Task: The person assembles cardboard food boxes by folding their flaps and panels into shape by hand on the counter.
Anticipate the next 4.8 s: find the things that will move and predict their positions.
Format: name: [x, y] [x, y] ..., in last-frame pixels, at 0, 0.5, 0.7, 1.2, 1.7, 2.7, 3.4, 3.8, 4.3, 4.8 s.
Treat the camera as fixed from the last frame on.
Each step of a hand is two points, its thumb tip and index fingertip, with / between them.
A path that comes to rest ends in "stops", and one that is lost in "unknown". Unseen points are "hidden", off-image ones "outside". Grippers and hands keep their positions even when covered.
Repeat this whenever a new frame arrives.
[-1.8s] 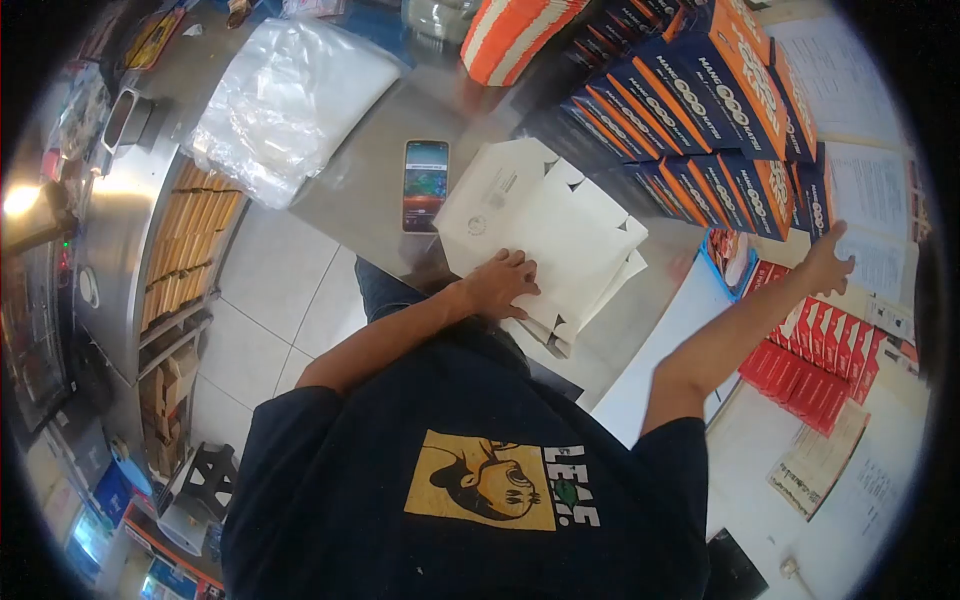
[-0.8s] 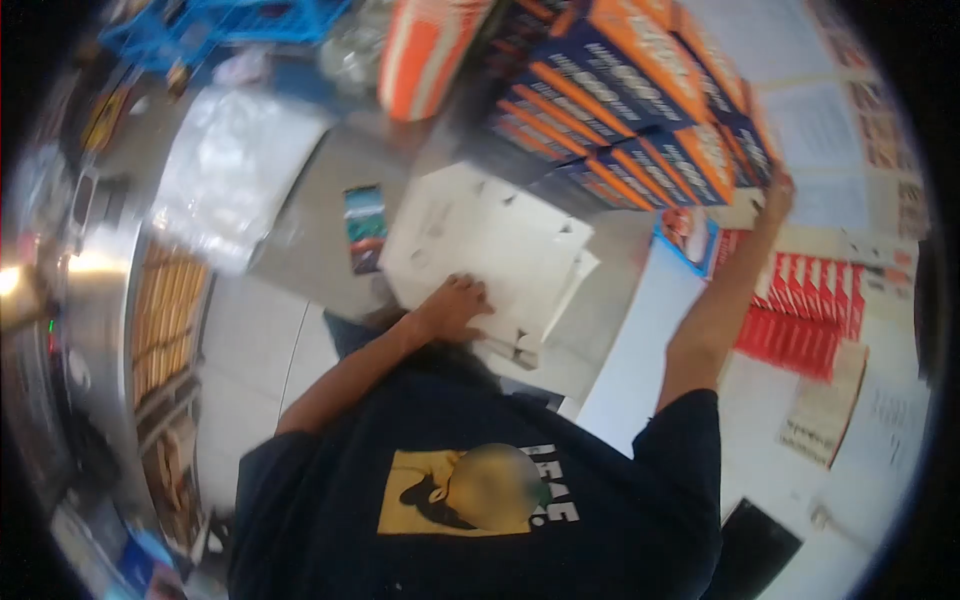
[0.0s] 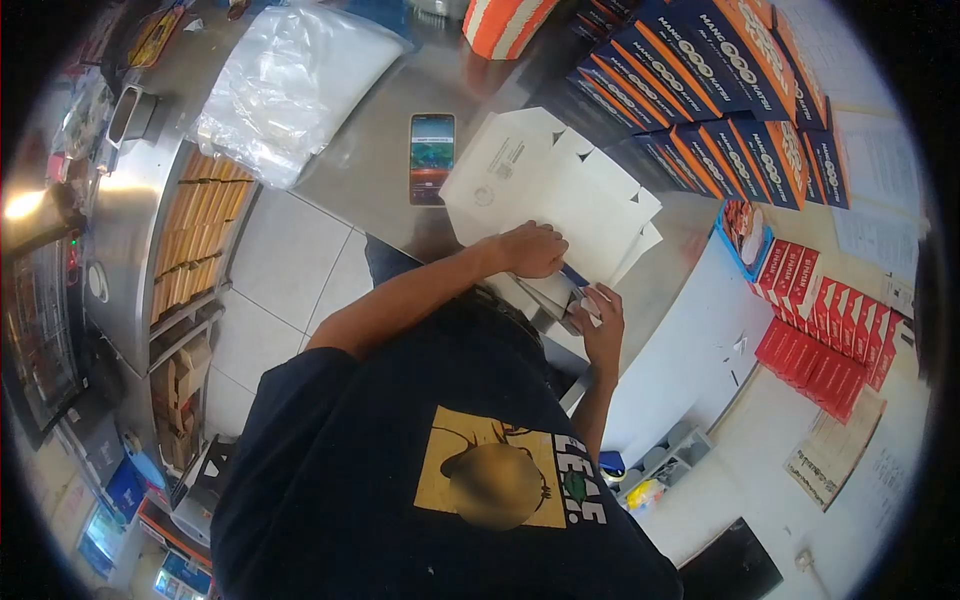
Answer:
orange and navy cardboard food box with white inside: [549, 202] [550, 201] [551, 200] [552, 210] [553, 209] [608, 231] [605, 243] [588, 253] [582, 264] [566, 245]
left hand: [557, 260]/[550, 255] [560, 256]/[551, 249] [571, 247]/[560, 243] [584, 251]/[572, 243] [598, 273]/[590, 267] [587, 275]/[601, 269] [565, 312]/[573, 259] [600, 276]/[586, 229] [634, 225]/[623, 218] [628, 255]/[620, 245]
right hand: [574, 308]/[588, 289] [572, 309]/[586, 289] [584, 307]/[595, 285] [613, 292]/[619, 286] [596, 275]/[602, 272] [589, 293]/[591, 309] [648, 279]/[654, 273] [627, 286]/[643, 267] [661, 309]/[642, 275] [620, 277]/[629, 256]

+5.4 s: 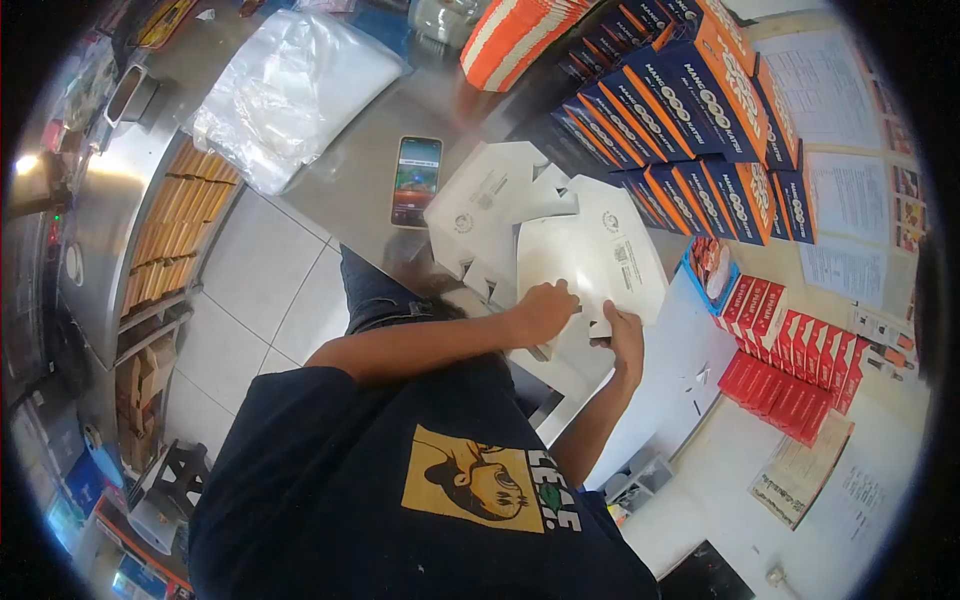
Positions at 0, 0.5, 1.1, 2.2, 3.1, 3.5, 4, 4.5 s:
orange and navy cardboard food box with white inside: [579, 273] [545, 267] [543, 269] [557, 278] [572, 260] [576, 268] [517, 316] [566, 281]
left hand: [561, 318]/[566, 303] [563, 304]/[554, 303] [611, 261]/[596, 250] [548, 248]/[543, 220] [545, 258]/[529, 193] [545, 281]/[538, 194] [543, 343]/[569, 279] [567, 294]/[541, 217]
right hand: [607, 301]/[596, 316] [571, 299]/[555, 311] [585, 268]/[587, 246] [590, 298]/[589, 287] [590, 311]/[610, 285] [614, 304]/[627, 281] [552, 311]/[563, 282] [577, 285]/[588, 272]

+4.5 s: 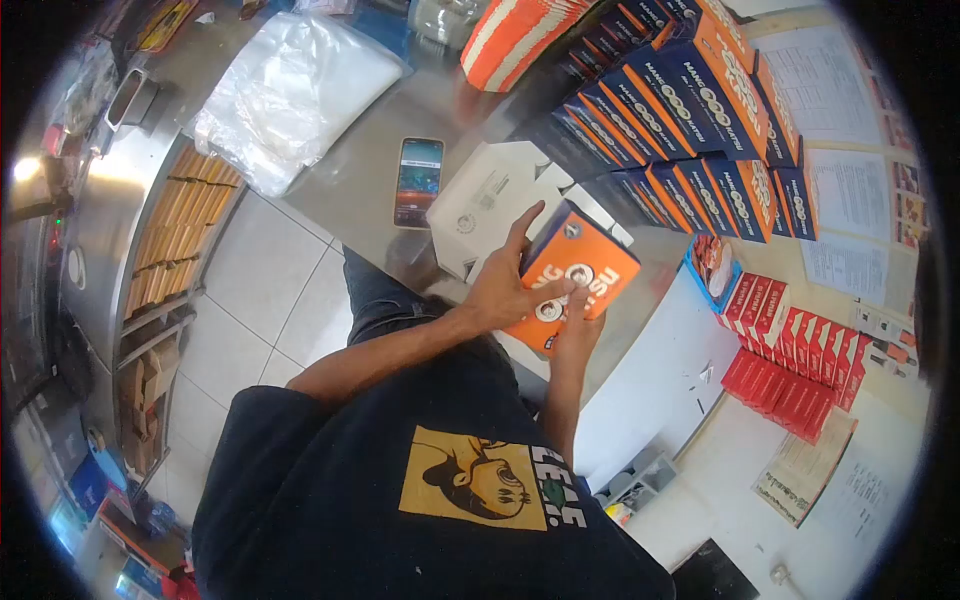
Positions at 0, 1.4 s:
orange and navy cardboard food box with white inside: [569, 280] [552, 178]
left hand: [570, 294]/[543, 216] [532, 190]/[511, 168]
right hand: [579, 285]/[590, 271] [546, 217]/[594, 200]

